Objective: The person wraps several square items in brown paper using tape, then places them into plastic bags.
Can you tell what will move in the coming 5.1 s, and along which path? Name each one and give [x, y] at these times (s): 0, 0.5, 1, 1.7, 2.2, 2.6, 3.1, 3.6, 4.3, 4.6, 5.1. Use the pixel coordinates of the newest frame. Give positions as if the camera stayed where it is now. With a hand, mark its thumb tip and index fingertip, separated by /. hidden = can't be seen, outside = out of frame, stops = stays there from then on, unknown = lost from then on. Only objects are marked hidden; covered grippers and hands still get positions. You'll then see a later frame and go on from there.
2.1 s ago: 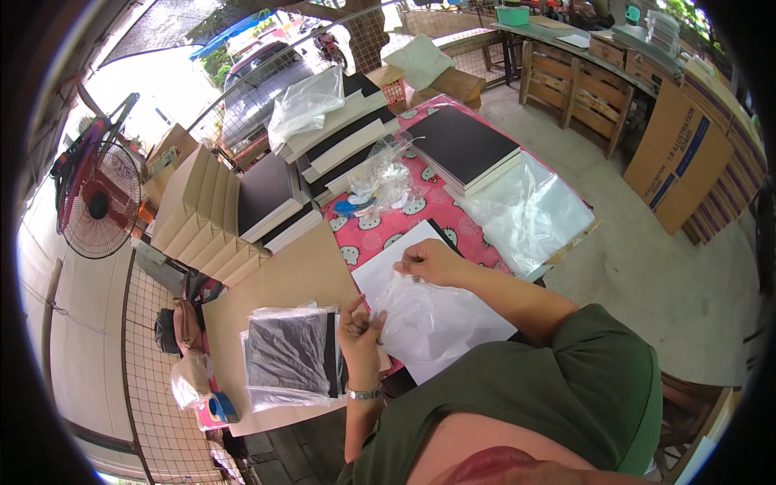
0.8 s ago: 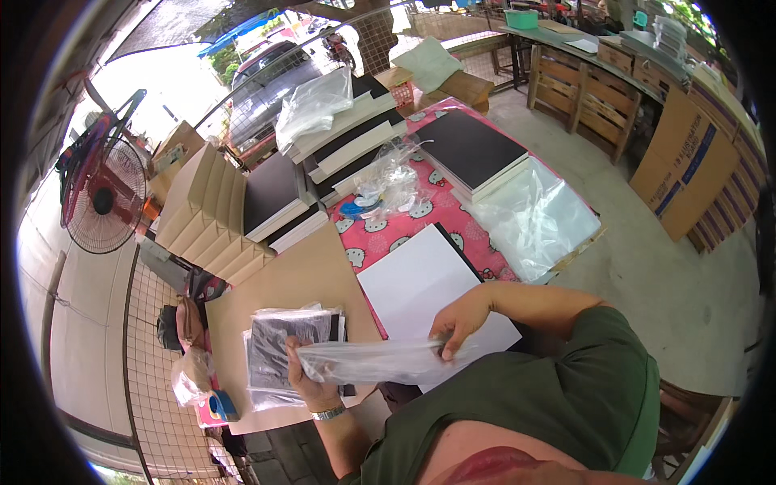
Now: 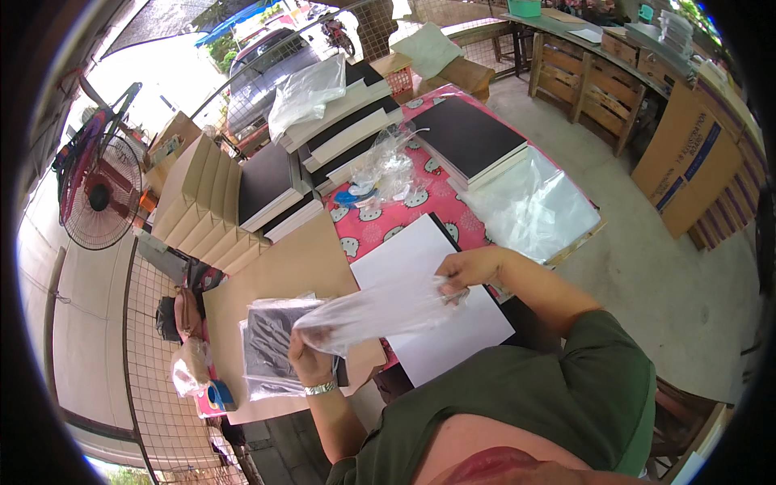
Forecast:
white illustration board: [430, 297] [430, 297] [418, 297] [425, 380] [416, 385] [405, 294] [406, 303] [290, 302] [293, 344] stops
clear plastic bag: [378, 313] [392, 262] [380, 240] [434, 369] [421, 381] [396, 295] [398, 308] [288, 303] [294, 344] stops
clear plastic bag: hidden hidden hidden hidden hidden hidden hidden hidden [513, 216] [505, 227] [488, 265]
left hand: [314, 332]/[327, 313] [344, 283]/[346, 279] [336, 251]/[342, 255] [335, 395]/[341, 403] [352, 389]/[359, 379] [392, 366]/[404, 369] [417, 383]/[419, 386] [326, 383]/[321, 379] [329, 380]/[336, 375] [335, 378]/[343, 371] [429, 310]/[421, 292]
right hand: [439, 276]/[442, 284] [428, 227]/[424, 220] [425, 206]/[426, 202] [568, 272]/[542, 247] [541, 284]/[520, 271] [514, 298]/[502, 295] [512, 332]/[514, 329] [392, 316]/[390, 312] [497, 176]/[506, 164] [521, 250]/[531, 244] [432, 310]/[423, 300]

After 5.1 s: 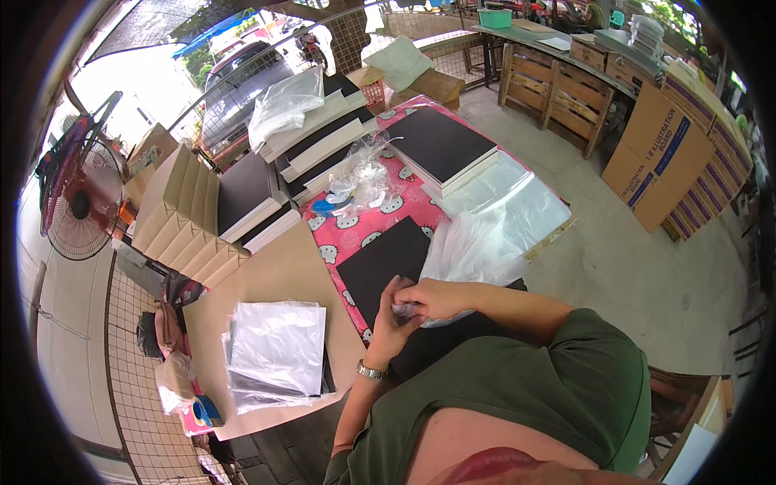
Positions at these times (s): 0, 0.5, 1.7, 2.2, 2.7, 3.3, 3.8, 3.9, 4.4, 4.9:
black illustration board: [394, 267] [394, 267] [394, 267] [394, 267] [394, 267] [394, 267] [394, 267] [394, 267] [414, 292] [357, 279]
clear plastic bag: [467, 261] [404, 265] [379, 316] [395, 309] [378, 313] [394, 308] [385, 276] [377, 258] [366, 243] [330, 238]
clear plastic bag: hidden hidden hidden hidden hidden hidden [389, 355] [384, 343] [381, 331] [320, 356]
left hand: [412, 307]/[404, 290] [380, 269]/[382, 260] [325, 303]/[338, 294] [340, 352]/[342, 342] [308, 347]/[314, 338] [323, 343]/[334, 324] [327, 304]/[341, 298] [326, 283]/[332, 279] [328, 265]/[331, 269] [244, 275]/[255, 273]
right hand: [415, 307]/[406, 298] [382, 240]/[388, 241] [373, 314]/[372, 315] [396, 226]/[393, 249] [417, 254]/[411, 268] [423, 241]/[414, 237] [424, 231]/[412, 226] [411, 221]/[403, 214] [401, 206]/[404, 205] [407, 162]/[389, 164]

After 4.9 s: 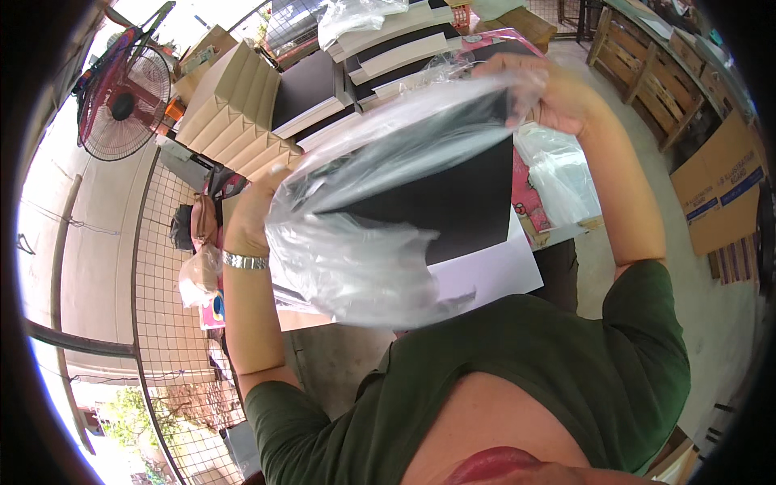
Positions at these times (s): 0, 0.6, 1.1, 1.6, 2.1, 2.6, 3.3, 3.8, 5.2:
black illustration board: [436, 194] [423, 179] [451, 237] [328, 230] [306, 250] stops
clear plastic bag: [400, 143] [427, 168] [452, 229] [329, 225] [304, 251] stops
clear plastic bag: [358, 269] [435, 268] [459, 298] [383, 264] [362, 266] [363, 268] [437, 248] [444, 245] [452, 239]
left hand: [293, 170]/[306, 169] [379, 257]/[391, 253] [412, 319]/[412, 330] [339, 303]/[344, 302] [342, 305]/[348, 308] [333, 252]/[317, 230] [401, 214]/[384, 197] [383, 206]/[372, 190] [358, 298]/[380, 273]
right hand: [504, 82]/[481, 80] [501, 205]/[499, 204] [527, 295]/[525, 286] [409, 225]/[408, 221] [366, 213]/[362, 214] [360, 246]/[338, 225] [408, 161]/[413, 163] [417, 168]/[423, 172] [494, 164]/[479, 166]

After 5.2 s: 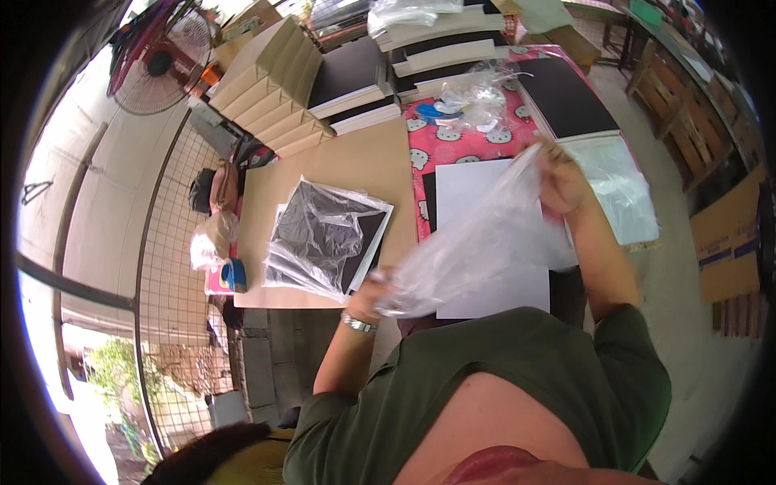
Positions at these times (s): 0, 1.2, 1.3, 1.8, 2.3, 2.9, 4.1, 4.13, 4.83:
white illustration board: [493, 242] [493, 242] [493, 242] [489, 241] [474, 172] [479, 174] [454, 144] [442, 137] [324, 234]
clear plastic bag: [479, 242] [499, 232] [488, 212] [489, 182] [465, 151] [479, 152] [454, 142] [442, 135] [323, 234]
clear plastic bag: hidden hidden hidden hidden [399, 228] [417, 261] [451, 281] [449, 280] [372, 321]
left hand: [376, 286]/[400, 264] [421, 249]/[432, 244] [406, 211]/[426, 205] [434, 165]/[422, 166] [342, 150]/[352, 145] [381, 152]/[391, 148] [435, 236]/[427, 234] [429, 237]/[422, 234] [328, 286]/[313, 287]
right hand: [531, 177]/[516, 177] [553, 161]/[545, 163] [540, 158]/[533, 161] [525, 149]/[528, 151] [569, 104]/[551, 97] [555, 122]/[539, 113] [520, 204]/[525, 191] [515, 202]/[520, 188] [374, 208]/[379, 194]

